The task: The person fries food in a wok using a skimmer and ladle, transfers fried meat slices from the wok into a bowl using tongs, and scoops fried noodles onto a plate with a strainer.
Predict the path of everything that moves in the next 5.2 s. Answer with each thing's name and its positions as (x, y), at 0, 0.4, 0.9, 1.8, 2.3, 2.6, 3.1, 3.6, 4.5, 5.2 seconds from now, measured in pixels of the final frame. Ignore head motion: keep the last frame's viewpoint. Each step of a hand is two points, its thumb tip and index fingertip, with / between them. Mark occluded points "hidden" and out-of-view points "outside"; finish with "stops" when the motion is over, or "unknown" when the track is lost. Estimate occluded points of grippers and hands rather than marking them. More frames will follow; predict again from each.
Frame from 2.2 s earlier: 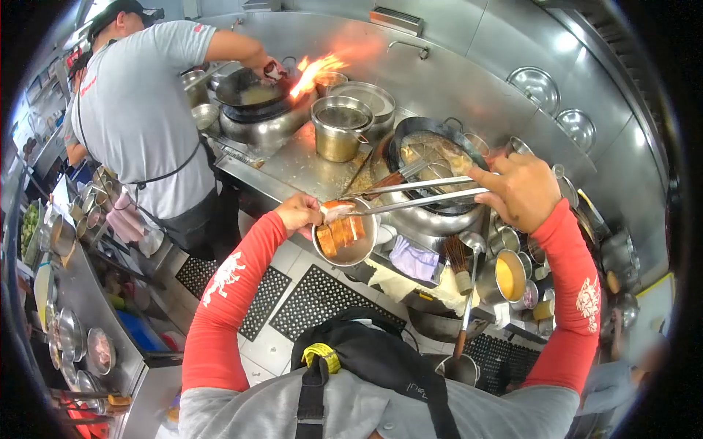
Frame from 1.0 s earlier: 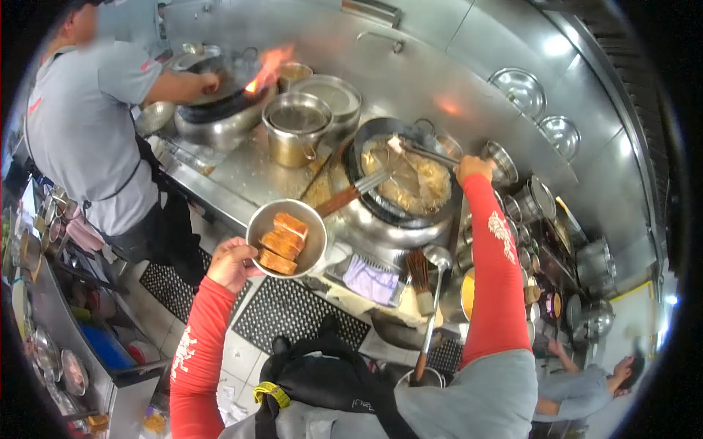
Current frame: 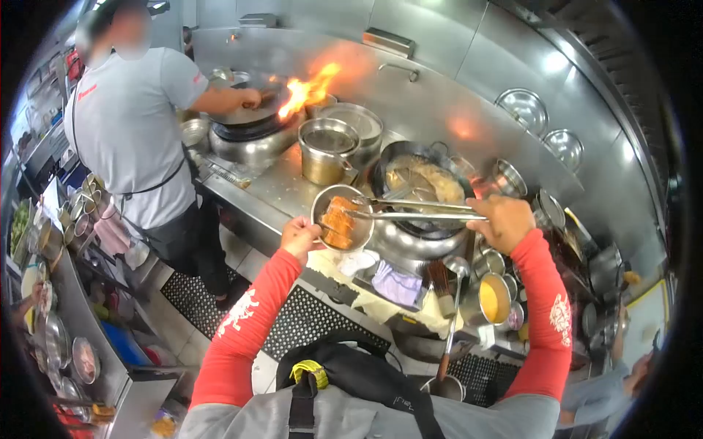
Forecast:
small steel bowl: (342, 218) (343, 204) (321, 220) (320, 211) (336, 211) (344, 215) (344, 215) (339, 210) (306, 222) (324, 200)
long metal tongs: (417, 210) (454, 169) (462, 171) (409, 208) (420, 220) (431, 216) (430, 229) (433, 215) (511, 202) (378, 213)
pork belly slice: (344, 206) (384, 159) (432, 162) hidden hidden hidden hidden hidden hidden hidden
pork belly slice: (339, 219) (338, 208) (312, 228) (317, 211) (328, 212) (336, 214) (329, 213) (359, 195) (457, 201) hidden
pork belly slice: (336, 228) (341, 212) (319, 228) (315, 218) (329, 220) (337, 222) (338, 226) (333, 218) (299, 232) (315, 200)
pork belly slice: (336, 239) (341, 223) (320, 242) (314, 234) (330, 235) (336, 237) (337, 238) (332, 231) (299, 244) (318, 221)
left hand: (320, 228)/(314, 228) (324, 218)/(320, 216) (301, 238)/(296, 238) (295, 224)/(291, 222) (311, 225)/(308, 223) (319, 226)/(314, 225) (322, 229)/(315, 227) (314, 223)/(310, 219) (285, 235)/(283, 232) (299, 211)/(292, 209)
right hand: (477, 226)/(477, 207) (511, 188)/(510, 174) (482, 181)/(488, 182) (469, 225)/(469, 202) (475, 236)/(477, 214) (483, 236)/(486, 216) (475, 248)/(476, 228) (483, 239)/(485, 222) (529, 225)/(538, 229) (448, 233)/(451, 211)

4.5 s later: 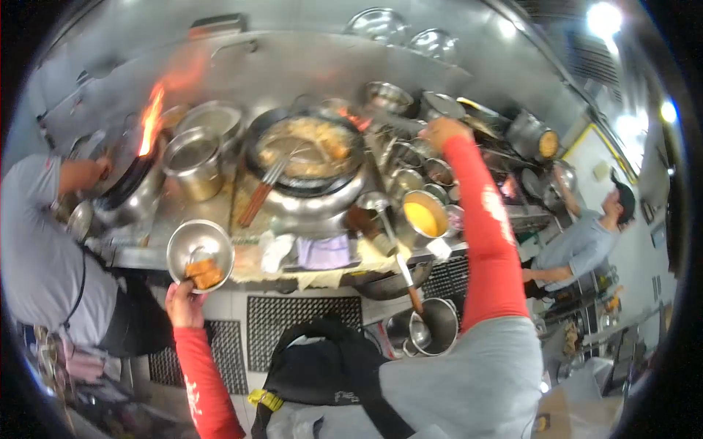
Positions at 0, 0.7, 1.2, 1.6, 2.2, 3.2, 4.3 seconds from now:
small steel bowl: (200, 256) (202, 225) (201, 254) (219, 289) (195, 302) (159, 427) hidden
long metal tongs: (393, 121) (247, 216) (374, 134) (356, 127) (325, 137) (186, 368) hidden
pork belly slice: (200, 268) (185, 239) (340, 130) (323, 119) hidden hidden hidden
pork belly slice: (207, 279) (209, 248) (208, 266) (229, 298) (202, 312) (154, 393) hidden
left hand: (190, 280)/(187, 277) (187, 249)/(181, 251) (194, 283)/(190, 287) (216, 320)/(212, 323) (192, 327)/(189, 330) outside unknown
right hand: (423, 135)/(436, 133) (326, 198)/(317, 174) (412, 142)/(418, 138) (390, 133)/(394, 130) (400, 144)/(393, 123) (241, 352)/(223, 338) (399, 193)/(399, 187)

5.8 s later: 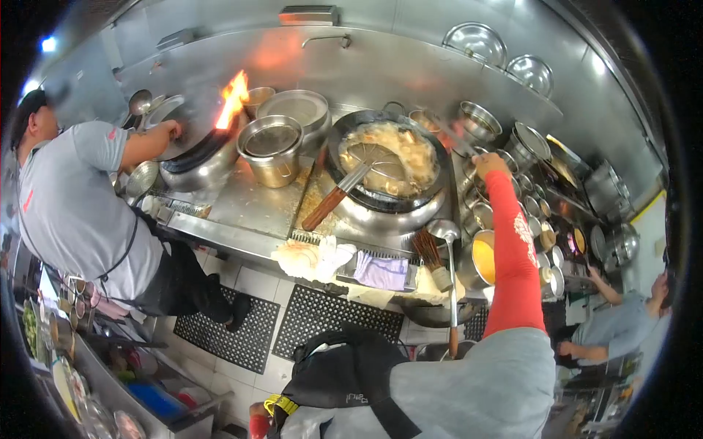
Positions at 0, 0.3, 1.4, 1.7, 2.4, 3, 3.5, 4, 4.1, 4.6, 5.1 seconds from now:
long metal tongs: (456, 138) (511, 184) hidden hidden hidden hidden hidden hidden hidden hidden hidden
left hand: (269, 405)/(270, 408) (247, 377)/(244, 379) (258, 358)/(259, 362) (254, 411)/(253, 416) (243, 397)/(244, 396) (233, 414)/(232, 418) (255, 413)/(254, 415) (279, 316)/(285, 325) (279, 265)/(289, 261) (257, 170)/(258, 172) (263, 273)/(265, 275)
right hand: (476, 157)/(482, 159) (538, 233)/(533, 238) (460, 325)/(465, 324) (463, 303)/(462, 308) (478, 357)/(473, 361) (472, 364)/(471, 364) (382, 351)/(381, 351) (415, 372)/(417, 370) (414, 365)/(416, 364) (403, 377)/(403, 379) (397, 354)/(398, 355)

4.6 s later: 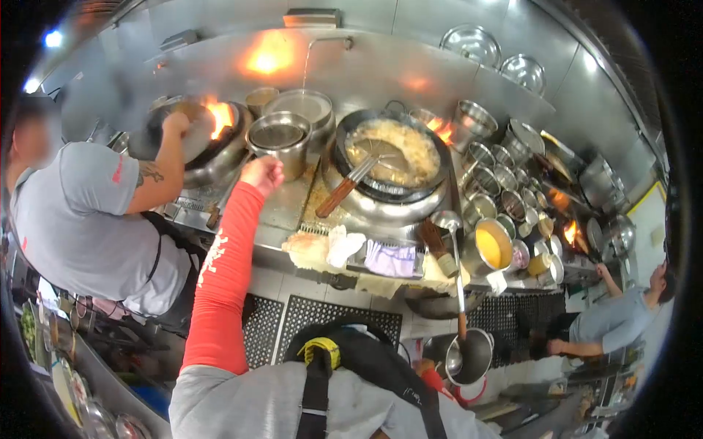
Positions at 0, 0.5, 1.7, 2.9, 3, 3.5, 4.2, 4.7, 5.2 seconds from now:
left hand: (274, 159)/(275, 160) (277, 261)/(279, 264) (266, 402)/(268, 407) (274, 362)/(270, 361) (284, 360)/(278, 358) (293, 350)/(287, 355) (310, 356)/(306, 361) (303, 362)/(297, 366) (313, 353)/(306, 352)
right hand: (413, 366)/(413, 368) (407, 343)/(407, 344) (372, 335)/(376, 335) (397, 364)/(398, 366) (404, 360)/(406, 360) (413, 369)/(417, 369) (424, 362)/(425, 368) (417, 354)/(418, 361) (418, 360)/(420, 361)

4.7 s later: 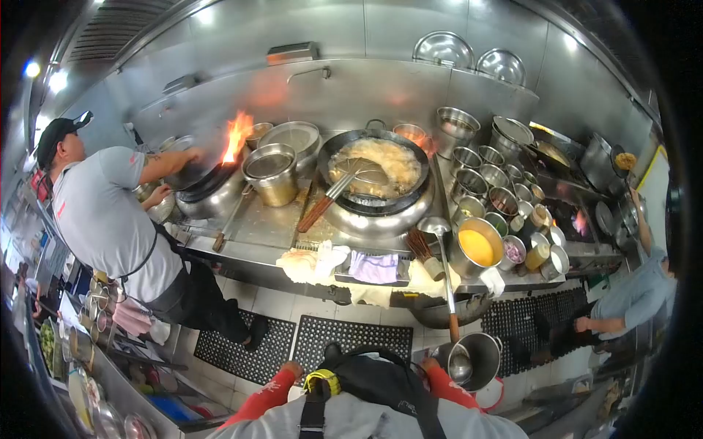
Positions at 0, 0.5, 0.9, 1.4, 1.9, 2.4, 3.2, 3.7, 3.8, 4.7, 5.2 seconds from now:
left hand: (302, 371)/(297, 375) (312, 362)/(306, 361) (315, 355)/(310, 354) (309, 365)/(304, 365) (309, 374)/(301, 373) (289, 365)/(288, 366) (200, 313)/(206, 315) (182, 313)/(200, 304) (181, 313)/(198, 308) (183, 311)/(196, 305) (174, 314)/(156, 297)
right hand: (416, 362)/(418, 368) (418, 367)/(421, 368) (417, 372)/(423, 374) (424, 366)/(424, 369) (419, 365)/(423, 366) (413, 357)/(416, 360) (209, 330)/(202, 318) (171, 336)/(162, 320) (179, 330)/(173, 313) (188, 335)/(178, 313) (173, 275)/(163, 281)

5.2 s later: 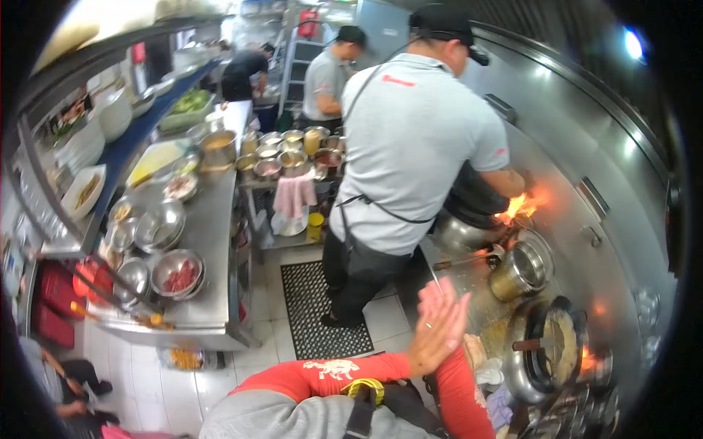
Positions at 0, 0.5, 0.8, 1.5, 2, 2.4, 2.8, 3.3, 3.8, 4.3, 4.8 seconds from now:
wooden-handled skimmer: (548, 342) (548, 342) (548, 342) (549, 342) (560, 342) (569, 327) (562, 341) (559, 351) (558, 352) (564, 348) (570, 367)
long steel ladle: outside outside outside outside (559, 423) (563, 407) (557, 398) (557, 383) (573, 398) outside (546, 435)
left hand: (455, 338)/(454, 304) (486, 378)/(496, 359) (485, 406)/(494, 388) (521, 353)/(540, 340) (540, 351)/(554, 339) (552, 338)/(556, 333) (557, 350)/(554, 348) (563, 360)/(560, 362) (553, 346)/(550, 350) (558, 352)/(555, 355) (567, 388)/(565, 390)
right hand: (471, 299)/(445, 281) (486, 381)/(483, 357) (507, 436)/(513, 427) outside outside (540, 432)/(549, 426) (541, 411)/(547, 407) (528, 398)/(539, 397) (536, 426)/(549, 422) outside outside/(538, 435)

